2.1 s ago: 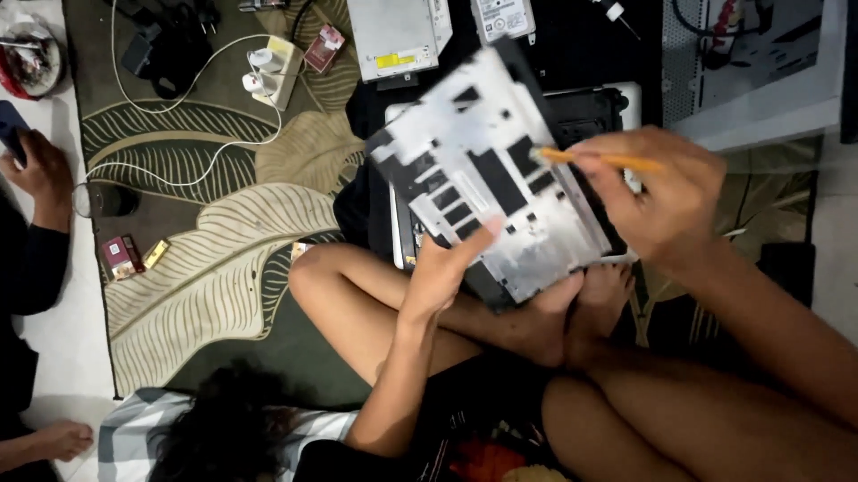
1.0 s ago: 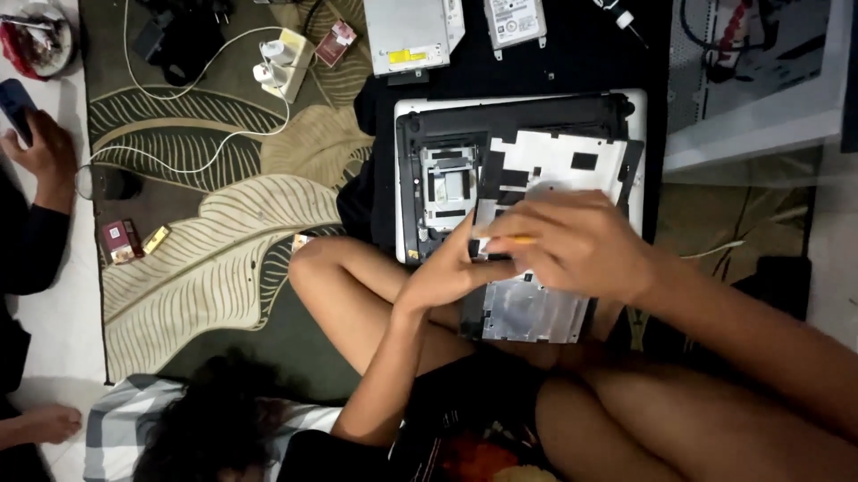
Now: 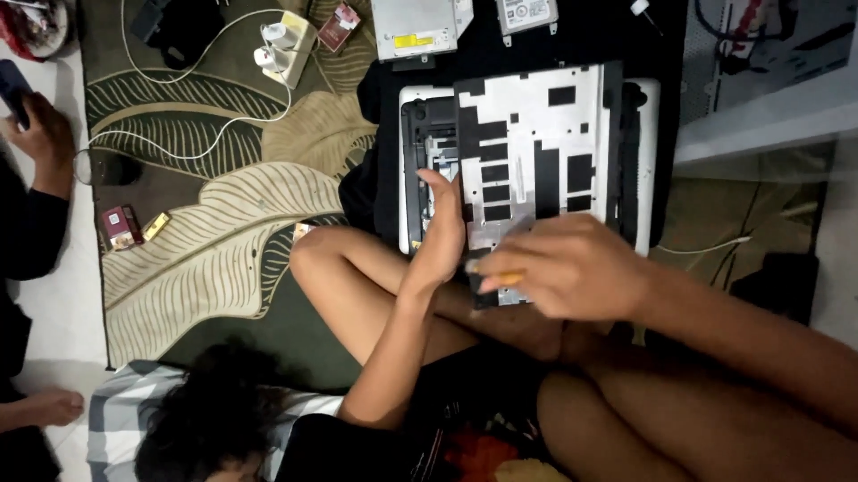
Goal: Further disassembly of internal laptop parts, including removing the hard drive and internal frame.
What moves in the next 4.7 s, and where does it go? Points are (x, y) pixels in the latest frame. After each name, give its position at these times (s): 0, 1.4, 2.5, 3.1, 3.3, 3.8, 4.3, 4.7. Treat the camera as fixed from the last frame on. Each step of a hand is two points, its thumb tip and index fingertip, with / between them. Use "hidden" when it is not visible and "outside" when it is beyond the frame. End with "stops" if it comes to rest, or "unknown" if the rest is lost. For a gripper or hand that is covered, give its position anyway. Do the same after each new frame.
black laptop cover panel with silver lining: (539, 177) (452, 166) (565, 237) (534, 187) (498, 160) (536, 219) (526, 221) (520, 217)
small orange-handled brush: (501, 278) (575, 236) (569, 179) (586, 159) (558, 237) (625, 151) (604, 183) (639, 152)
left hand: (437, 176)/(458, 159) (401, 169)/(394, 151) (514, 227)/(537, 209) (460, 192)/(485, 177) (436, 184)/(461, 155) (473, 207)/(485, 234) (467, 211)/(479, 235) (452, 203)/(479, 205)
right hand: (513, 245)/(490, 254) (574, 222)/(549, 233) (583, 167)/(547, 171) (574, 193)/(558, 163) (569, 235)/(542, 238) (623, 161)/(601, 158) (601, 170)/(586, 165) (637, 155)/(600, 144)

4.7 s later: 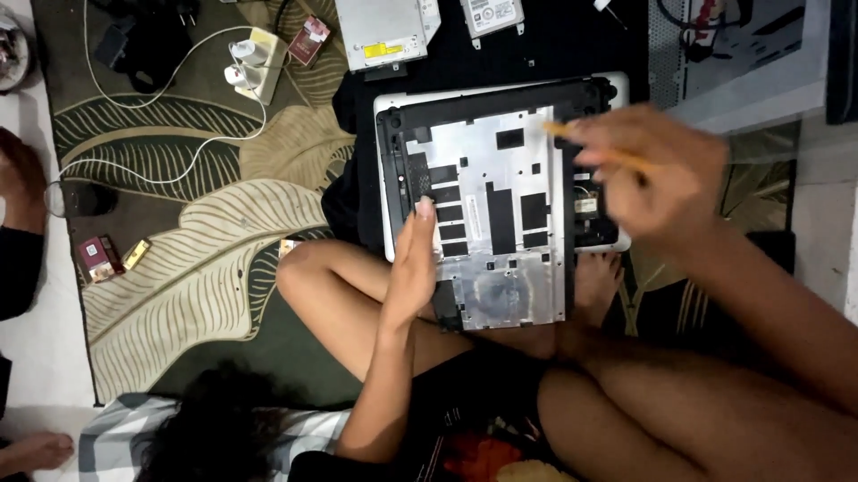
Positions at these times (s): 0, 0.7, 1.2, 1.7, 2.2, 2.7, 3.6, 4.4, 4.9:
black laptop cover panel with silver lining: (496, 220) (448, 169) (398, 152) (414, 130) (538, 161) (573, 244) (498, 184) (499, 105) (461, 191)
small orange-handled brush: (603, 150) (608, 174) (616, 194) (588, 210) (587, 151) (555, 193) (575, 211) (636, 256) (666, 178)
left hand: (426, 211)/(455, 210) (364, 188)/(392, 165) (319, 187)/(352, 156) (367, 189)/(387, 152) (483, 212)/(519, 186) (531, 272)/(547, 246) (428, 203)/(457, 185) (440, 207)/(401, 144) (473, 235)/(471, 205)
right hand: (602, 153)/(565, 145) (618, 179)/(592, 190) (609, 194)/(596, 187) (584, 209)/(571, 202) (578, 158)/(552, 152) (550, 182)/(537, 192) (574, 191)/(542, 196) (574, 189)/(624, 228) (638, 179)/(617, 160)

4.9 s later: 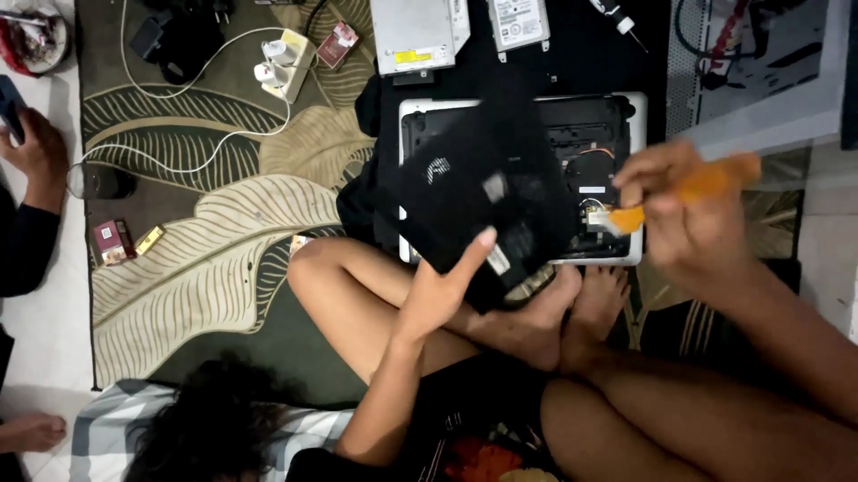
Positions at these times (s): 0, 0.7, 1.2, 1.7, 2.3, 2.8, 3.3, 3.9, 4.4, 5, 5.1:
black laptop cover panel with silver lining: (476, 198) (477, 218) (464, 178) (473, 193) (544, 250) (274, 114) (344, 124) (379, 144) stops
small orange-handled brush: (677, 194) (684, 135) (550, 274) (650, 194) (594, 173) (655, 213) (638, 220) (636, 215) (637, 61) stops
left hand: (486, 241)/(484, 213) (477, 262)/(477, 227) (401, 193)/(427, 184) (405, 172)/(424, 180) (515, 264)/(523, 253) (311, 179)/(297, 144) (358, 155)/(332, 91) (364, 155)/(374, 141) (377, 192)/(383, 173) stops
right hand: (651, 194)/(630, 176) (616, 129)/(638, 126) (537, 245)/(524, 242) (591, 187)/(594, 190) (562, 160)/(563, 164) (626, 208)/(621, 190) (613, 219)/(605, 200) (615, 215)/(609, 191) (620, 65)/(632, 44) (623, 68)/(660, 44) (626, 67)/(661, 49)

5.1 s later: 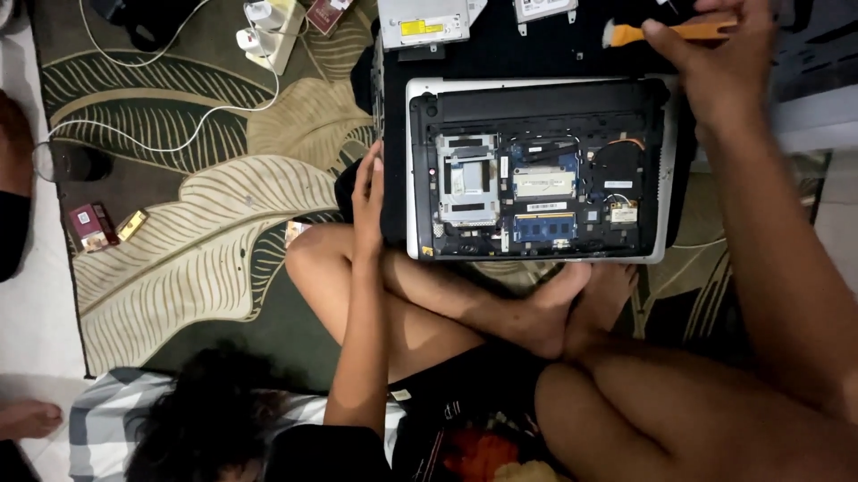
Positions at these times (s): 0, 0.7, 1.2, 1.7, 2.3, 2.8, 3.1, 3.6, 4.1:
small orange-handled brush: (670, 31) (661, 45) (654, 56) stops
black and white screwdriver: hidden hidden (793, 48) (799, 101) (835, 130) (734, 173) (727, 154) (547, 175) (648, 265)
left hand: (378, 166)/(382, 147) (379, 164)/(383, 143) (351, 166)/(348, 146) (491, 176)/(480, 125) (489, 176)/(485, 132) (476, 169)/(478, 132) (437, 166)/(455, 123) (395, 182)/(387, 140) (426, 211)/(427, 176)

